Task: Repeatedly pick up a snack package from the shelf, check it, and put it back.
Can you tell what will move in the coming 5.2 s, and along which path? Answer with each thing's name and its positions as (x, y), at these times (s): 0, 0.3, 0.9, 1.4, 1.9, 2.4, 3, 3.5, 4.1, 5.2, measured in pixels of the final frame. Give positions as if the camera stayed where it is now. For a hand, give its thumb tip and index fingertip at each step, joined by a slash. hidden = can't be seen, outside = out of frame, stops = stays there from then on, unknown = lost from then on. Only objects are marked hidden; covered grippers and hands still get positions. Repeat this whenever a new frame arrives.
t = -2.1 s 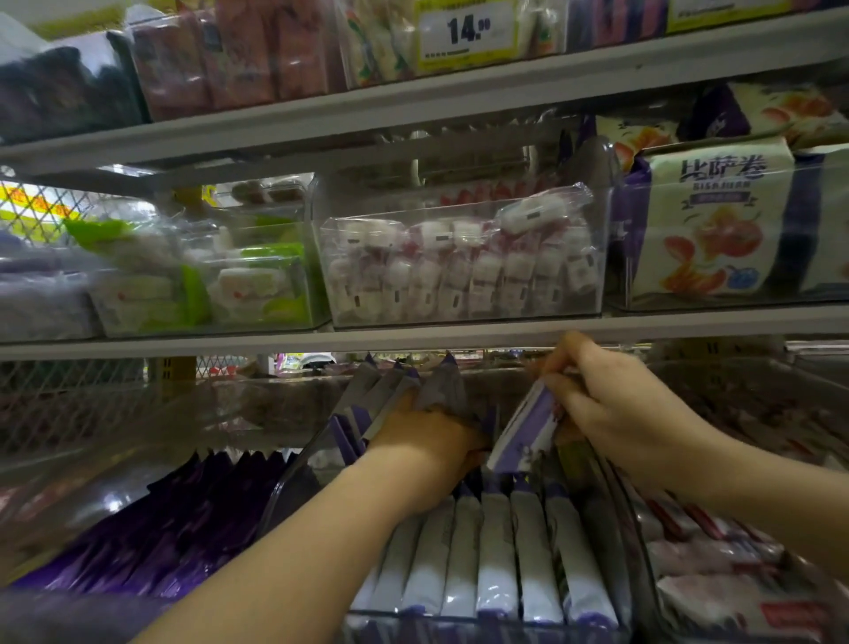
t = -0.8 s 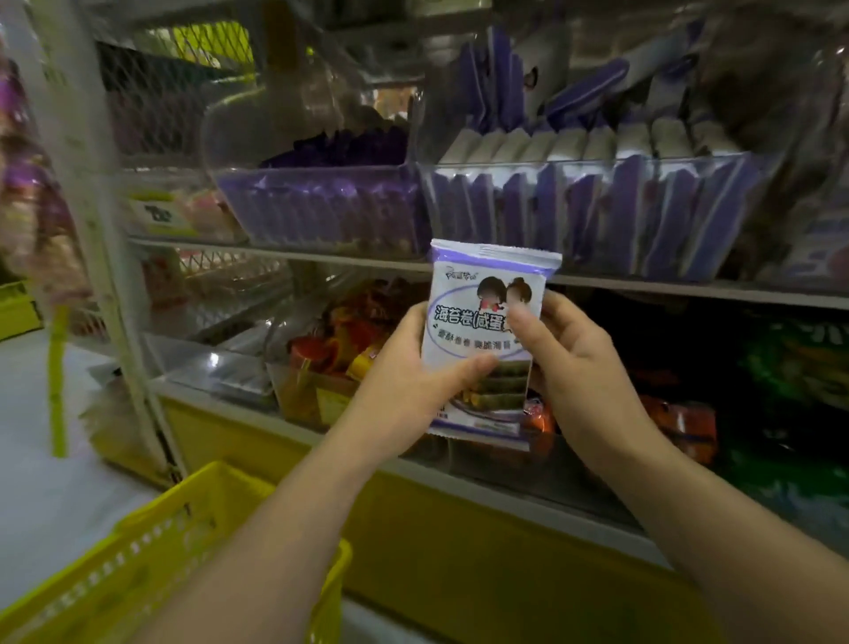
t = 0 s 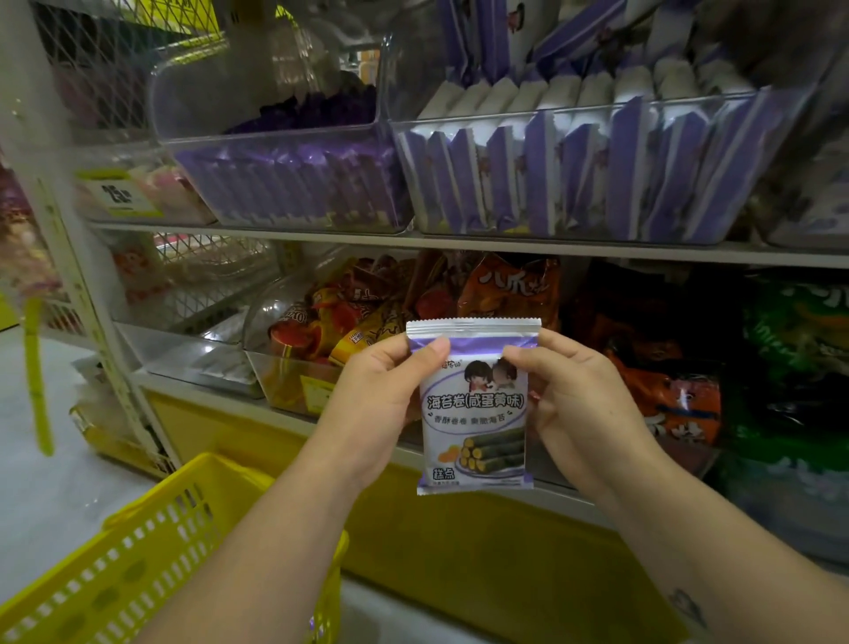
white and purple seaweed roll packet: (475, 405) (476, 412) (450, 397) (476, 350) (488, 335) (503, 333) (487, 304) (459, 316) (465, 347) (490, 349)
left hand: (449, 345)/(471, 343) (428, 339)/(463, 339) (389, 313)/(419, 297) (437, 427)/(457, 348) (426, 377)/(426, 295) (472, 394)/(487, 334) (432, 336)/(442, 305) (382, 324)/(394, 282) (372, 301)/(394, 279) (430, 330)/(422, 297)
right hand: (499, 349)/(485, 340) (520, 325)/(479, 334) (477, 390)/(443, 393) (507, 345)/(460, 353) (516, 337)/(471, 342) (508, 332)/(474, 335) (545, 308)/(548, 270) (541, 318)/(538, 318) (549, 310)/(545, 327) (532, 351)/(502, 346)

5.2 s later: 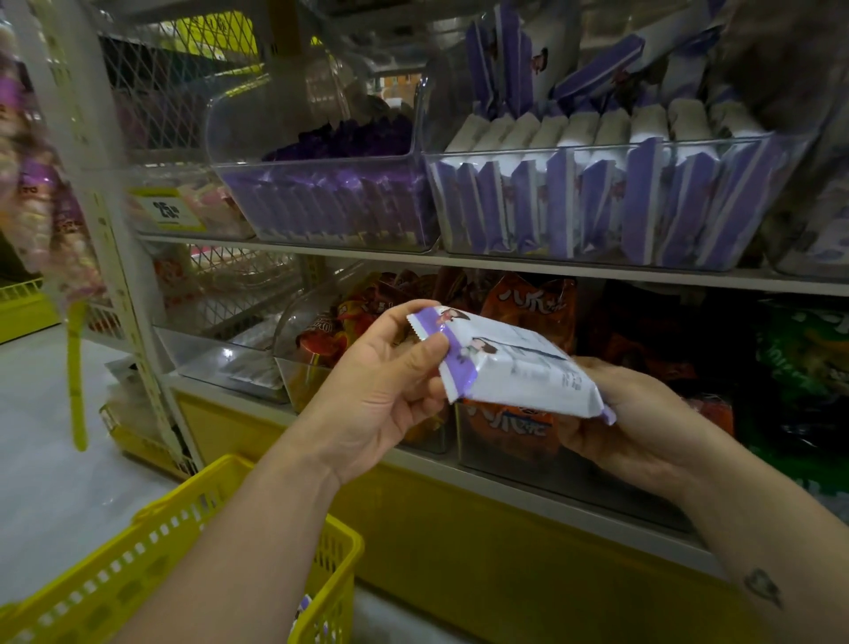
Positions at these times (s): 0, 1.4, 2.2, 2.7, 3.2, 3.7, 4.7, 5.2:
white and purple seaweed roll packet: (511, 363) (524, 375) (507, 395) (508, 346) (611, 90) outside outside (702, 20)
white and purple seaweed roll packet: (630, 50) (630, 50) (630, 50) (630, 50) (630, 50) (628, 37) (623, 8) (597, 27)
left hand: (458, 343)/(450, 313) (508, 415)/(514, 342) (466, 341)/(471, 383) (524, 318)/(530, 301) (567, 92)/(598, 83) outside (615, 59)/(642, 46) (585, 92)/(622, 82)
right hand: (549, 365)/(521, 360) (533, 343)/(515, 294) (502, 363)/(473, 335) (520, 313)/(487, 283) (659, 139)/outside outside outside outside

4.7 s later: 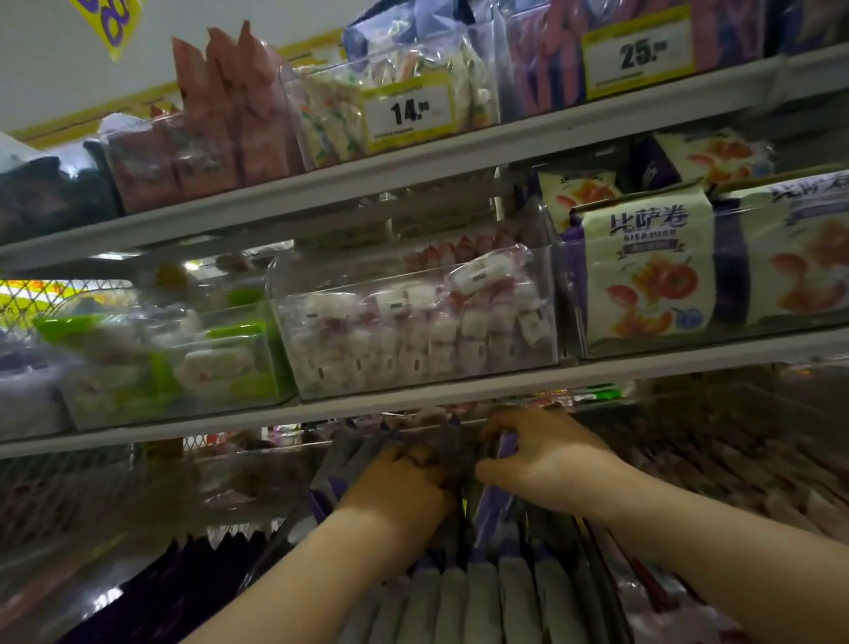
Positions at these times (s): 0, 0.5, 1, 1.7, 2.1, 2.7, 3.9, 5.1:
white and purple seaweed roll packet: (496, 491) (497, 495) (464, 487) (471, 507) hidden hidden hidden hidden
white and purple seaweed roll packet: (444, 445) (429, 453) (425, 453) (430, 456) (487, 472) (505, 462) (489, 440) outside
left hand: (444, 503)/(467, 478) (428, 527)/(460, 502) (448, 518)/(471, 480) (433, 523)/(465, 522) (512, 513)/(528, 509) (539, 524)/(542, 504) (447, 423)/(459, 425) outside
right hand: (472, 467)/(481, 452) (463, 470)/(486, 466) (448, 507)/(449, 475) (485, 539)/(497, 538) (527, 468)/(545, 482) (531, 467)/(534, 482) (480, 471)/(469, 404) outside

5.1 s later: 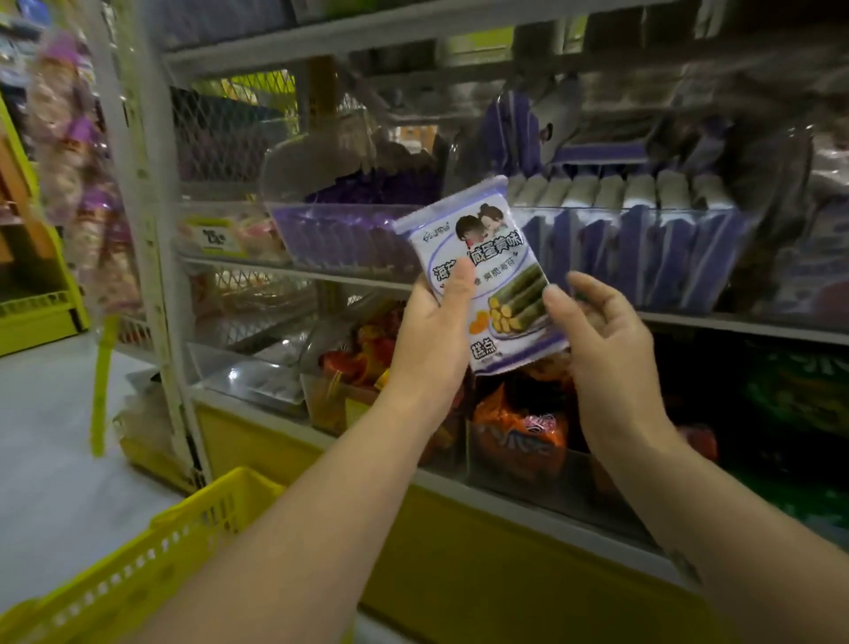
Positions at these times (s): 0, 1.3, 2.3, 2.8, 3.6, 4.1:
white and purple seaweed roll packet: (486, 279) (518, 401) (495, 397) (518, 364) (508, 345) (520, 348)
left hand: (467, 258)/(473, 259) (492, 352)/(512, 349) (439, 326)/(480, 334) (483, 419)/(491, 357) (509, 411)/(480, 311) (522, 401)/(507, 334)
right hand: (544, 288)/(562, 268) (548, 350)/(529, 352) (521, 406)/(487, 410) (541, 371)/(505, 381) (526, 351)/(489, 356) (517, 352)/(488, 351)

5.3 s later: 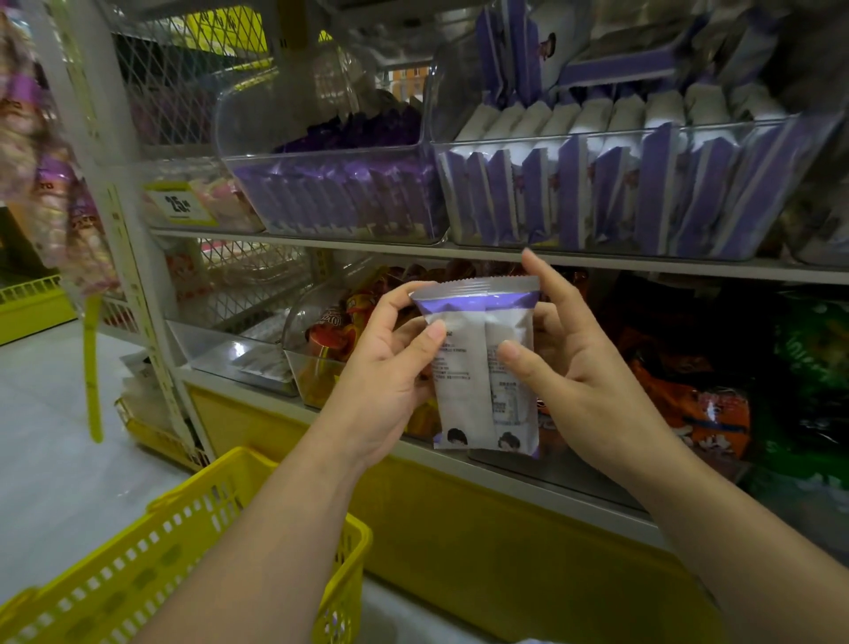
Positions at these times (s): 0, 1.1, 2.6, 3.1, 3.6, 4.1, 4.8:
white and purple seaweed roll packet: (482, 367) (414, 317) (468, 351) (491, 330) (477, 336) (470, 347) (544, 252)
left hand: (442, 329)/(440, 286) (358, 302)/(363, 279) (429, 316)/(415, 275) (501, 387)/(449, 285) (450, 351)/(449, 314) (437, 326)/(444, 335) (552, 272)/(523, 184)
right hand: (500, 342)/(525, 240) (485, 372)/(487, 348) (498, 348)/(450, 340) (492, 354)/(475, 322) (481, 373)/(470, 317) (479, 385)/(456, 332) (532, 362)/(542, 173)

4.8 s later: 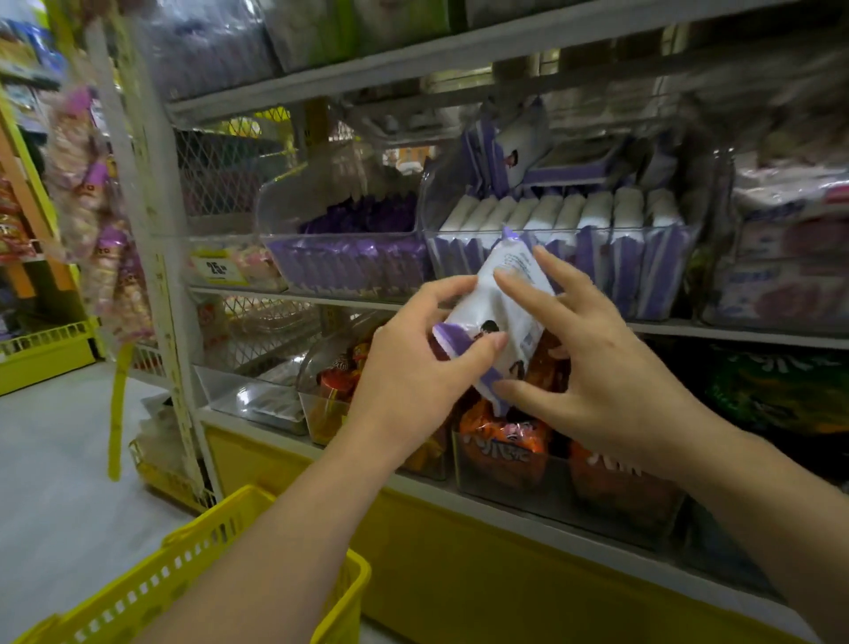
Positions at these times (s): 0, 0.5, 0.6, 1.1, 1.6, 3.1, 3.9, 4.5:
white and purple seaweed roll packet: (495, 319) (644, 95) (677, 48) (637, 133) (625, 142) (636, 156) (647, 154) (647, 168)
left hand: (502, 331)/(482, 271) (655, 96)/(642, 72) (657, 72)/(667, 48) (612, 156)/(619, 139) (615, 178)/(612, 186) (618, 171)/(628, 148) (623, 173)/(622, 183) (617, 174)/(608, 189)
right hand: (487, 395)/(486, 272) (598, 124)/(610, 74) (634, 79)/(635, 40) (631, 130)/(621, 87) (605, 140)/(595, 121) (633, 169)/(631, 154) (654, 105)/(634, 114) (649, 168)/(637, 141)

